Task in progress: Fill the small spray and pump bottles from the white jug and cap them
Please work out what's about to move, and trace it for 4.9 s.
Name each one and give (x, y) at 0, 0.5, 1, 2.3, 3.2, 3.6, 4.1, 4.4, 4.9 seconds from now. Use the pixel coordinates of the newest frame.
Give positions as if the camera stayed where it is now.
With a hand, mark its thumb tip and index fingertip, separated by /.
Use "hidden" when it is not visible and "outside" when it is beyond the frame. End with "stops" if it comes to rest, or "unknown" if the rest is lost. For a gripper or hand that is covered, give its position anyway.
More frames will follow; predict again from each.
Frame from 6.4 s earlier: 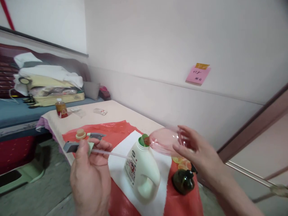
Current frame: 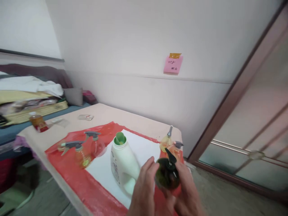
dark green bottle: (167, 176) (164, 183) (153, 186) (149, 189) (157, 186) (152, 186) (151, 171) (143, 152) (136, 145)
black pump head with tube: (171, 162) (134, 158) (127, 155) (118, 158) (130, 156) (124, 158) (57, 149) (74, 143) (67, 143)
left hand: (166, 191)/(157, 166) (151, 165)/(150, 160) (139, 153)/(141, 163) (130, 153)/(133, 165) (132, 165)/(133, 149) (135, 171)/(137, 150) (64, 144)/(66, 140) (84, 141)/(83, 139) (77, 141)/(78, 139)

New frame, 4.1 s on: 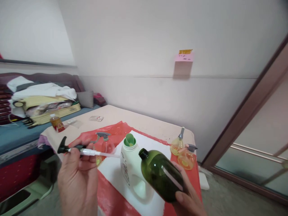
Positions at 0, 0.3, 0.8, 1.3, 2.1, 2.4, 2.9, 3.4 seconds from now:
dark green bottle: (162, 175) (153, 155) (145, 147) (142, 144) (128, 127) (125, 126) (149, 144) (160, 168)
black pump head with tube: (72, 149) (87, 145) (82, 145) (77, 145) (71, 146) (73, 146) (87, 144) (99, 147)
left hand: (78, 145)/(80, 142) (96, 142)/(95, 140) (90, 142)/(90, 140) (84, 143)/(85, 141) (79, 144)/(80, 142) (81, 143)/(83, 141) (94, 143)/(95, 140) (108, 144)/(106, 142)
right hand: (181, 191)/(169, 163) (159, 165)/(164, 145) (147, 156)/(157, 137) (142, 152)/(149, 127) (124, 122)/(127, 116) (118, 123)/(124, 119) (157, 141)/(162, 130) (178, 172)/(165, 155)

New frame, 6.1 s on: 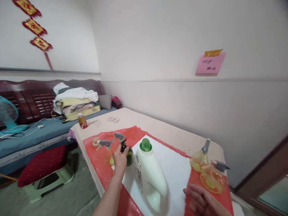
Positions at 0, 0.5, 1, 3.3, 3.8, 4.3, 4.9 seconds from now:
black pump head with tube: (123, 145) (130, 148) (131, 145) stops
smooth clear yellow spray bottle: (213, 179) (213, 179) (213, 179) (168, 194) (154, 193) (162, 193) (188, 163)
grey and peach spray head: (220, 166) (220, 166) (220, 166) (135, 160) hidden hidden (99, 149)
white jug with green spout: (150, 177) (150, 177) (149, 173) (161, 176) stops
left hand: (128, 146)/(127, 144) (130, 150)/(126, 147) (141, 152)/(138, 148) (167, 165)/(161, 161) unknown

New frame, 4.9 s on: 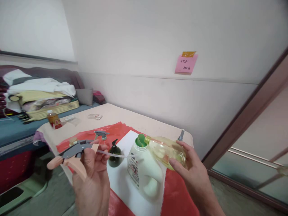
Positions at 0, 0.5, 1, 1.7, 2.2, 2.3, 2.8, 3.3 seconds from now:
smooth clear yellow spray bottle: (167, 152) (161, 140) (146, 125) (150, 127) (170, 163) (165, 166) (169, 173) (169, 176)
grey and peach spray head: (76, 152) (76, 151) (67, 152) (71, 152) (87, 152) (96, 151) (130, 160) hidden
left hand: (92, 144)/(93, 145) (90, 144)/(94, 143) (84, 144)/(87, 146) (87, 144)/(90, 145) (102, 145)/(105, 147) (112, 145)/(113, 147) (147, 157)/(145, 150) unknown
right hand: (170, 155)/(176, 143) (160, 147)/(166, 126) (143, 130)/(143, 112) (146, 131)/(150, 114) (181, 164)/(179, 151) (178, 169)/(176, 154) (184, 185)/(182, 163) (182, 187)/(180, 165)

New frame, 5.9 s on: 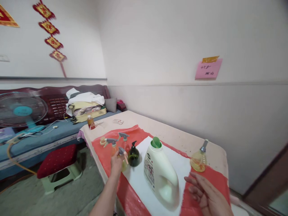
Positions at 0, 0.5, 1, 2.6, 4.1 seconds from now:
textured yellow spray bottle with grey-green head: (199, 160) (199, 160) (199, 160) (173, 196) (160, 189)
left hand: (125, 150)/(124, 152) (120, 151)/(111, 144) (148, 153)/(140, 144) (163, 165)/(165, 159) unknown
right hand: (196, 175)/(192, 173) (208, 172)/(208, 172) (202, 167)/(208, 165) unknown

